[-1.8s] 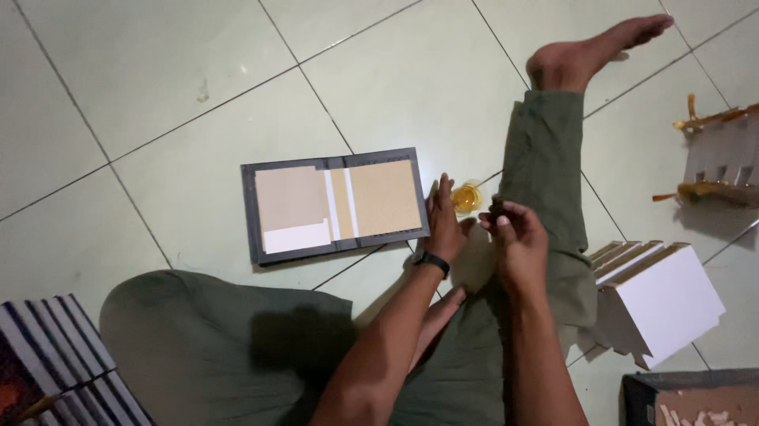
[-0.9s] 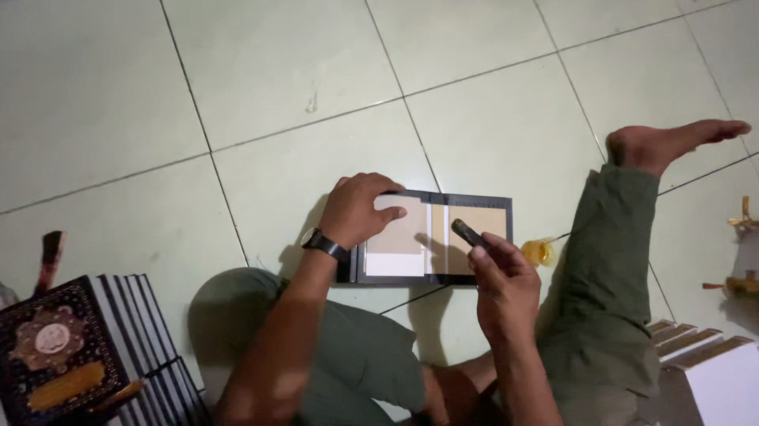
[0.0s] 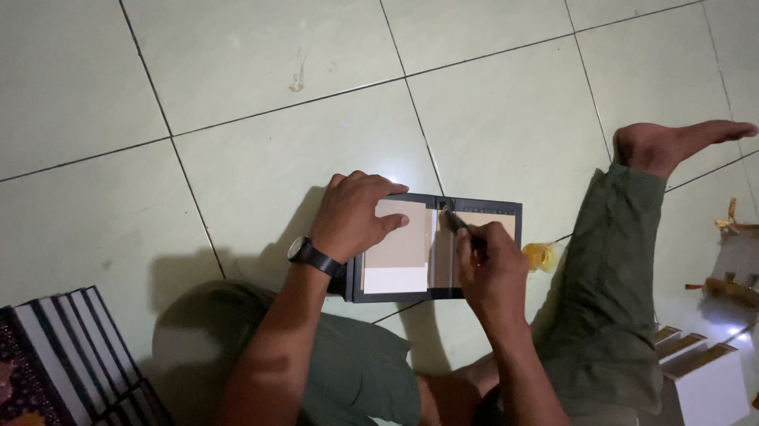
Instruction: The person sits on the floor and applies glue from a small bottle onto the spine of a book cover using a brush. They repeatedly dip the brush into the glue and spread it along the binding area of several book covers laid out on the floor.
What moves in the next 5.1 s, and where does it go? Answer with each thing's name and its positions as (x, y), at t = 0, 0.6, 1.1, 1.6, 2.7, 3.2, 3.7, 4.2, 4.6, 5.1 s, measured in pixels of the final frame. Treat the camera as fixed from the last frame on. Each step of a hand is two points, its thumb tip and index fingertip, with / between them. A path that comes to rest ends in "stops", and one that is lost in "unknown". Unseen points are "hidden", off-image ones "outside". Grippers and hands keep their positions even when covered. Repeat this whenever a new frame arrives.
small dark glue brush: (463, 227) (460, 216) (458, 209) (461, 206) (453, 236) (452, 279) (533, 329) (586, 277) (562, 255) (559, 259)
left hand: (402, 219)/(404, 190) (401, 219)/(402, 191) (400, 219)/(403, 191) (401, 219)/(402, 190) (398, 217)/(398, 191) (399, 219)/(399, 191) (404, 219)/(400, 192) (580, 359)/(575, 357) (542, 295)/(530, 249) (536, 270)/(542, 239)
right hand: (462, 233)/(468, 235) (457, 221)/(465, 223) (463, 213)/(470, 217) (467, 213)/(470, 215) (454, 245)/(456, 248) (448, 285)/(454, 293) (560, 339)/(550, 337) (607, 280)/(607, 277) (570, 250)/(575, 252) (566, 251)/(563, 257)

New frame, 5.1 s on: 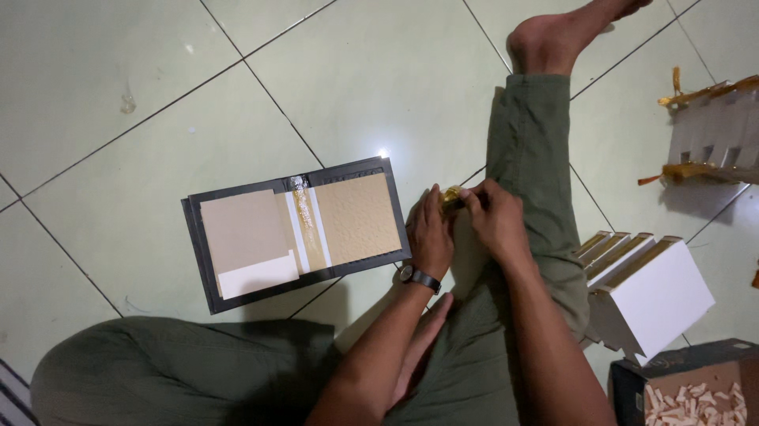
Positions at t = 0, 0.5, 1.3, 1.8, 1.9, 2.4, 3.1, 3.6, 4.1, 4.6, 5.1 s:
small dark glue brush: (460, 199) (477, 200) (568, 198) (538, 207) (526, 212) (416, 269) (348, 280) (345, 271) (342, 255) (324, 247) (317, 260)
left hand: (446, 216)/(435, 183) (454, 214)/(435, 185) (448, 216)/(431, 187) (455, 306)/(453, 304) (440, 319)/(444, 322) (154, 175)/(143, 159) (187, 188)/(190, 176) (188, 190)/(189, 178) (192, 195)/(191, 180) (202, 200)/(201, 184) (216, 207)/(214, 190)
right hand: (462, 189)/(466, 195) (502, 190)/(497, 198) (601, 194)/(584, 197) (564, 202)/(550, 210) (555, 207)/(539, 210) (449, 255)/(431, 247) (368, 266)/(360, 270) (364, 258)/(358, 263) (366, 242)/(362, 251) (342, 233)/(342, 231) (333, 273)/(336, 264)

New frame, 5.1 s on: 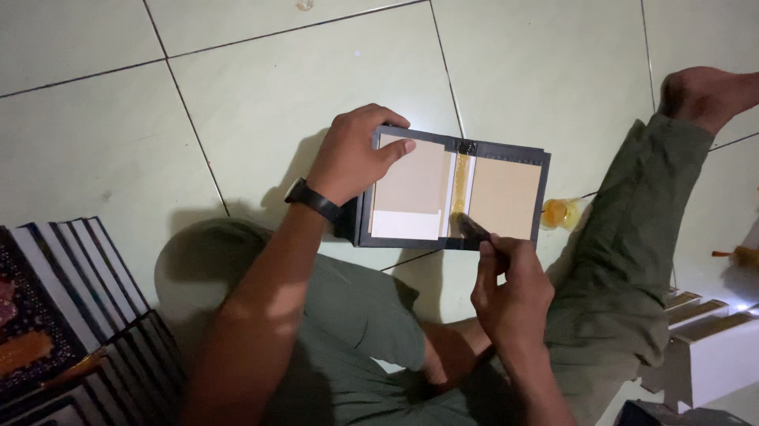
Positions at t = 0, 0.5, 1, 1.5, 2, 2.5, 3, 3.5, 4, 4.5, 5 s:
small dark glue brush: (474, 230) (479, 185) (470, 221) (466, 249) (470, 260) (479, 235) (470, 233) (474, 192) (476, 187) (468, 211) (469, 226)
right hand: (488, 246)/(496, 240) (491, 197)/(496, 195) (482, 236)/(488, 237) (476, 271)/(483, 266) (478, 282)/(487, 280) (490, 250)/(492, 253) (484, 245)/(487, 250) (488, 203)/(493, 202) (490, 194)/(494, 193) (477, 225)/(482, 224) (479, 239)/(485, 241)

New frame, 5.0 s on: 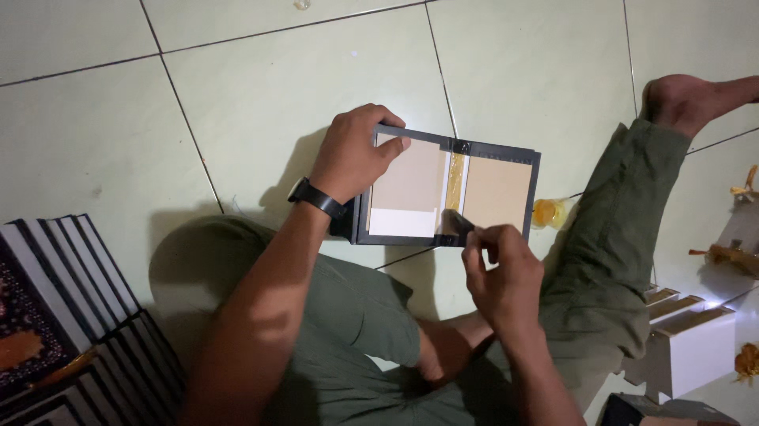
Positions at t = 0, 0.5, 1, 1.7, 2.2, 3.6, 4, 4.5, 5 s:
small dark glue brush: (464, 225) (477, 157) (470, 176) (462, 255) (458, 261) (481, 172) (469, 153) (483, 139) (471, 151)
right hand: (474, 238)/(479, 240) (493, 167)/(496, 167) (484, 180)/(488, 183) (473, 270)/(482, 272) (466, 281)/(475, 281) (498, 178)/(501, 181) (488, 160)/(492, 162) (494, 155)/(499, 136) (477, 172)/(474, 158)

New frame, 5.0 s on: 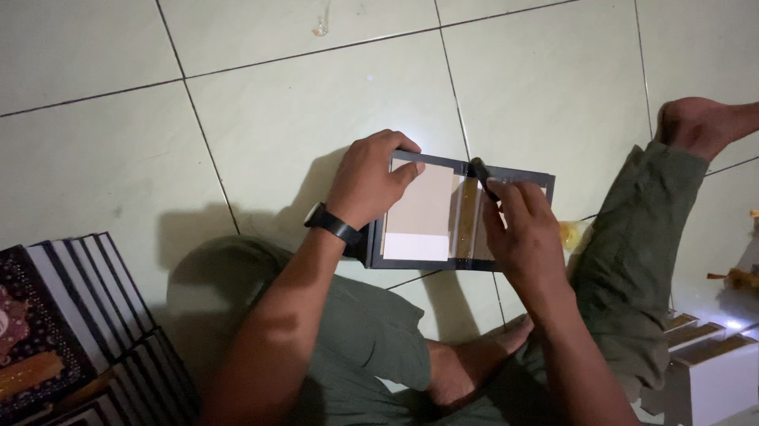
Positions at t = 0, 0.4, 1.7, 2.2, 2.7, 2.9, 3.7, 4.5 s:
small dark glue brush: (485, 179) (510, 159) hidden hidden (481, 282) (491, 295) (591, 239) (589, 241)
open black book cover with tan lining: (464, 215) (463, 217) (282, 54) (215, 70) (259, 95) (263, 102) (267, 114) (267, 114)
left hand: (412, 166)/(417, 152) (412, 165)/(417, 151) (160, 23)/outside (105, 76)/(81, 57) (161, 104)/(147, 89) (154, 117)/(154, 96) (441, 156)/(417, 157) (579, 300)/(595, 275)
right hand: (491, 200)/(488, 186) (517, 182)/(517, 167) unknown

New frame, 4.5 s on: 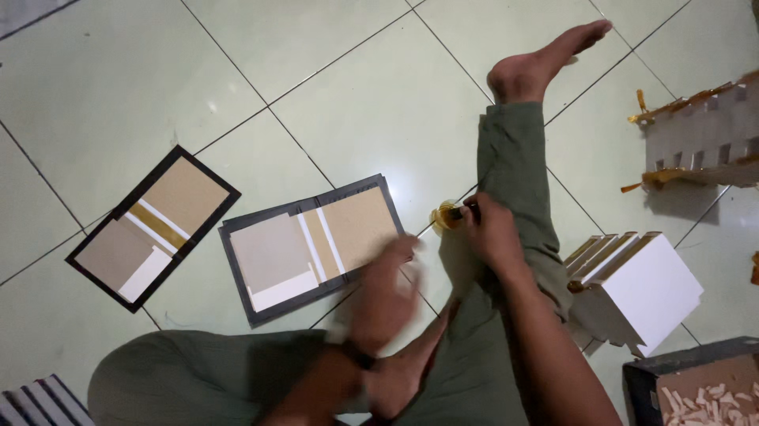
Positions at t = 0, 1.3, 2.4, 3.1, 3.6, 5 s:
small dark glue brush: (460, 213) (494, 207) (473, 215) (464, 222) (540, 204) (474, 219)
left hand: (423, 269)/(422, 243) (452, 232)/(433, 203) (452, 231)/(430, 202) (448, 238)/(429, 202) (452, 233)/(430, 205) (215, 221)/(212, 215)
right hand: (465, 210)/(466, 205) (519, 194)/(515, 203) (492, 211)/(494, 213) (470, 239)/(477, 234) (528, 224)/(552, 223) (473, 235)/(482, 219)

